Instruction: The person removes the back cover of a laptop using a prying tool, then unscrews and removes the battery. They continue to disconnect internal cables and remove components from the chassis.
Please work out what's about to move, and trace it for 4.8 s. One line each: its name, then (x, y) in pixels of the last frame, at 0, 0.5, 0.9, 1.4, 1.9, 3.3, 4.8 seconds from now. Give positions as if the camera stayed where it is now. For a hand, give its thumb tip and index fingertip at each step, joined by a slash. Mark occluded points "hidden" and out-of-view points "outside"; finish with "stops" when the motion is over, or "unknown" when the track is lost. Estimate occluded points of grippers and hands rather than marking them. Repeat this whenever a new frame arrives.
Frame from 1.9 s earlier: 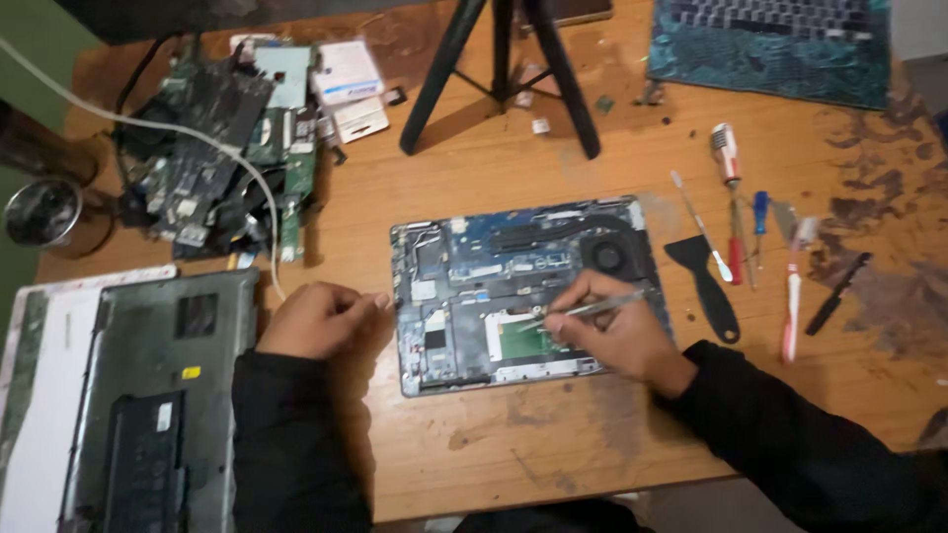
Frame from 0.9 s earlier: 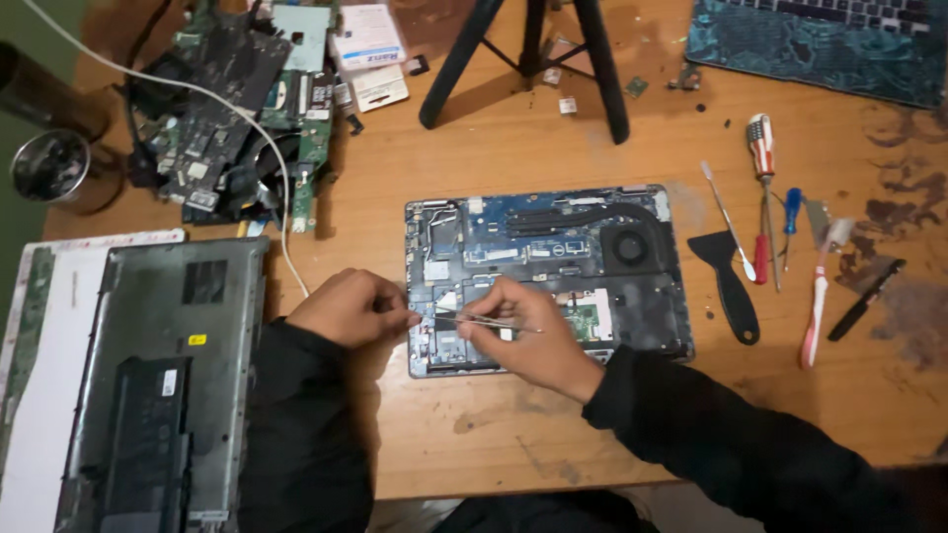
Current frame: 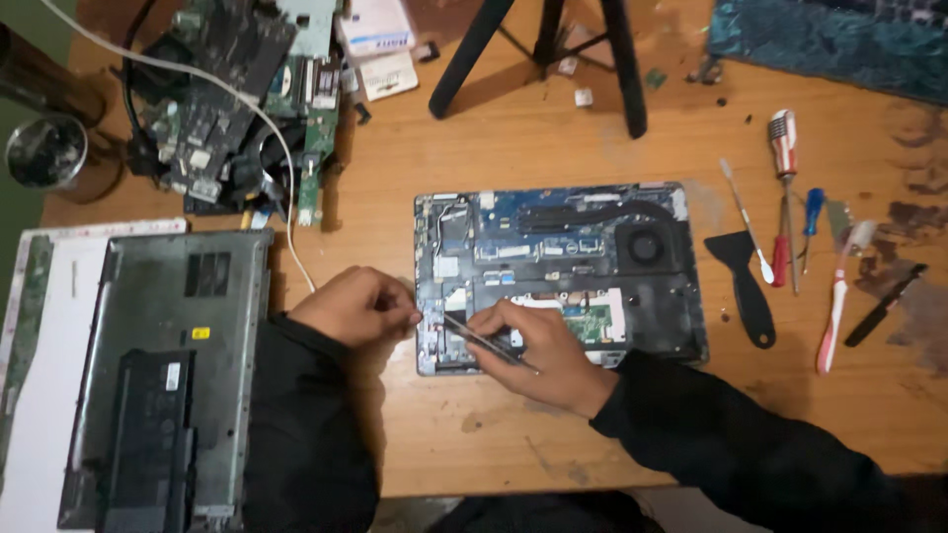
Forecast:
metal tweezers: (490, 345) (482, 340) (480, 339) (481, 340) (492, 340) (491, 346) (487, 315)
right hand: (472, 349)/(484, 334) (472, 345)/(479, 331) (472, 347)/(479, 333) (469, 349)/(475, 333) (469, 349)/(479, 331) (470, 359)/(481, 354) (466, 321)/(482, 323)

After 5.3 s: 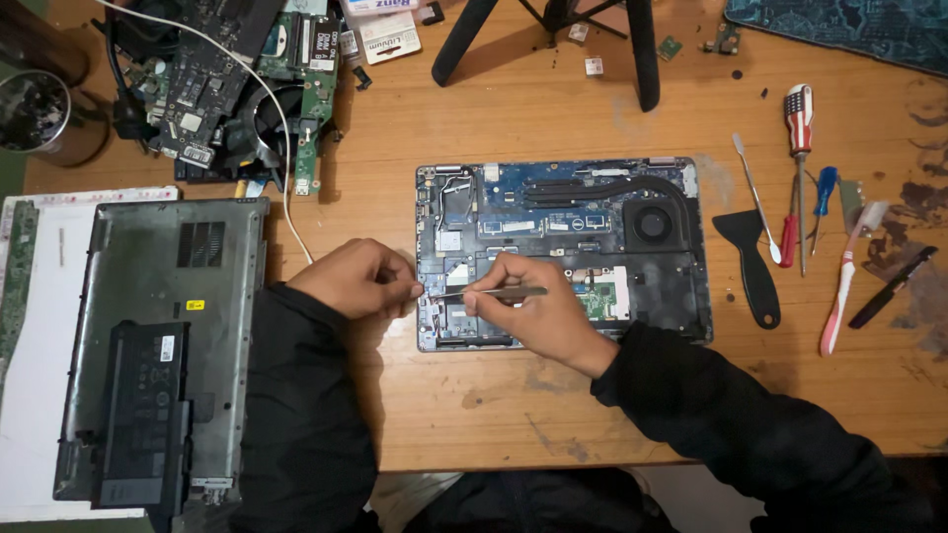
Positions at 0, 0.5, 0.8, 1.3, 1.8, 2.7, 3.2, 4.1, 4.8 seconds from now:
metal tweezers: (487, 293) (490, 291) (490, 292) (492, 294) (495, 293) (556, 222) stops
small white ribbon cable: (432, 306) (435, 305) (435, 305) (436, 305) (437, 304) (493, 217) (493, 217) (482, 233) (473, 233)
left hand: (419, 288)/(404, 306) (419, 287)/(403, 307) (419, 288)/(403, 308) (416, 286)/(405, 306) (408, 263)/(413, 269) (435, 212)/(441, 219) (473, 234)/(481, 235) (477, 237)/(483, 239) (471, 233)/(476, 237)
right hand: (468, 299)/(482, 301) (469, 297)/(483, 301) (468, 298)/(480, 302) (470, 299)/(484, 301) (473, 298)/(489, 300) (562, 221)/(576, 221) (562, 221)/(575, 221) (548, 230)/(562, 230) (556, 221)/(558, 224)

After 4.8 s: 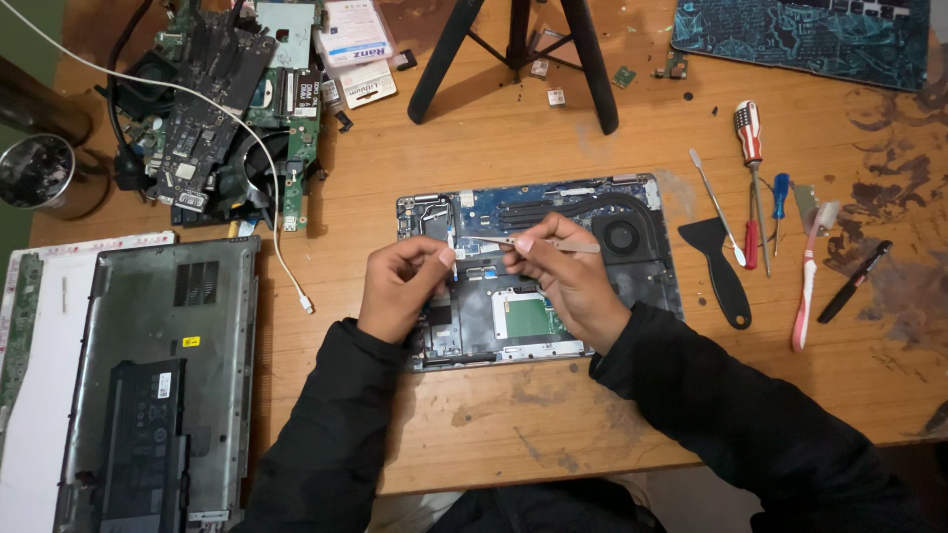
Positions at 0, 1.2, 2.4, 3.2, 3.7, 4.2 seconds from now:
metal tweezers: (530, 243) (684, 196) (678, 185) (591, 260) (576, 272) (600, 244)
small white ribbon cable: (452, 256) (455, 262) (465, 270) (489, 276) (496, 281) (524, 237)
left hand: (449, 256)/(454, 260) (451, 266)/(454, 268) (453, 266)/(460, 269) (479, 277)/(485, 280) (488, 281)/(494, 284) (447, 258)/(459, 264)
right hand: (526, 240)/(528, 243) (674, 188)/(681, 195) (673, 173)/(676, 187) (578, 265)/(581, 261) (560, 276)/(565, 274) (591, 241)/(600, 244)

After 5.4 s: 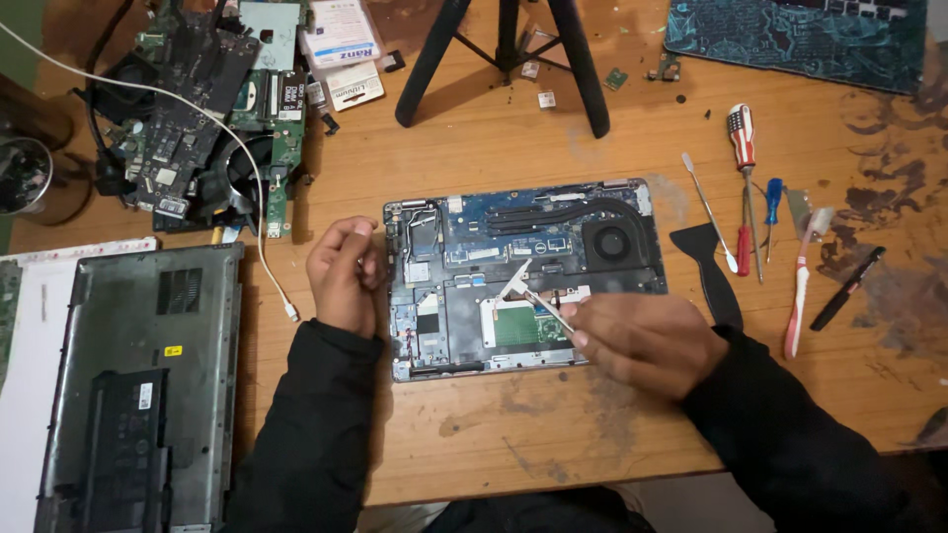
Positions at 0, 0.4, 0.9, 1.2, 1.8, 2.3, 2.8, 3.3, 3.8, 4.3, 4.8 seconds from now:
metal tweezers: (569, 324) (573, 324) (575, 319) (577, 318) (586, 313) (588, 309) (586, 307) (627, 266) (630, 249) (633, 245) (615, 274)
small white ribbon cable: (515, 281) (520, 279) (524, 273) (526, 271) (532, 266) (532, 264) (531, 263) (541, 242) (553, 235) (558, 228) (544, 233)
right hand: (586, 345)/(588, 337) (588, 349)/(586, 337) (590, 338)/(588, 326) (593, 339)/(590, 328) (604, 332)/(596, 321) (603, 331)/(596, 320) (604, 329)/(597, 315) (611, 263)/(628, 264) (620, 246)/(636, 249) (625, 241)/(636, 244) (601, 275)/(612, 272)

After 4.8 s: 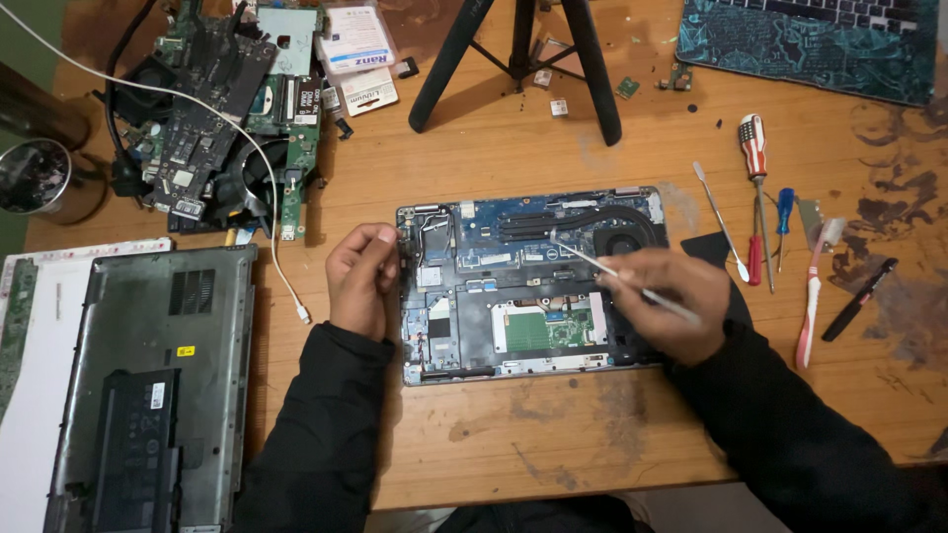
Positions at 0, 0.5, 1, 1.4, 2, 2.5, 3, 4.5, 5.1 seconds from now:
metal tweezers: (625, 280) (598, 308) (599, 308) (636, 303) (652, 259) (644, 267) (609, 316) (634, 261) (645, 290)
small white ribbon cable: (554, 238) (547, 259) (547, 260) (574, 262) (570, 244) (560, 235) (551, 259) (558, 242) (564, 276)
left hand: (388, 232)/(397, 239) (387, 234)/(396, 237) (388, 234)/(396, 237) (391, 235)/(400, 239) (393, 235)/(403, 241) (394, 235)/(404, 242) (393, 236)/(404, 242) (389, 236)/(400, 242) (450, 272)/(454, 276)
right hand: (611, 281)/(622, 278) (601, 319)/(612, 321) (598, 321)/(610, 318) (619, 301)/(637, 304) (642, 258)/(657, 253) (633, 266)/(647, 266) (611, 324)/(603, 314) (627, 253)/(634, 264) (641, 286)/(658, 293)

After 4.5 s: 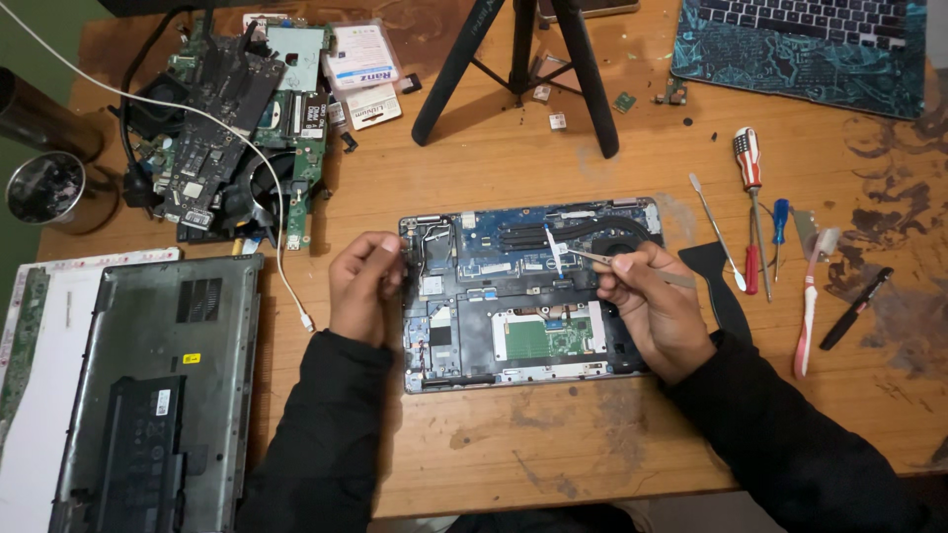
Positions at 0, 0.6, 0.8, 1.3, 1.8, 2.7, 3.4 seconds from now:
metal tweezers: (630, 266) (640, 295) (647, 298) (648, 290) (642, 264) (552, 339) (652, 261)
small white ribbon cable: (555, 249) (561, 281) (569, 284) (567, 275) (562, 243) (501, 293) (378, 264)
left hand: (391, 242)/(401, 249) (450, 278)/(453, 281) (453, 276)/(456, 281) (451, 276)/(454, 281) (452, 278)/(455, 283) (483, 307)/(487, 284) (373, 263)/(364, 265)
right hand: (623, 259)/(630, 270) (636, 290)/(653, 297) (643, 293)/(654, 298) (643, 283)/(653, 291) (634, 256)/(641, 266) (558, 354)/(548, 336) (630, 256)/(651, 246)

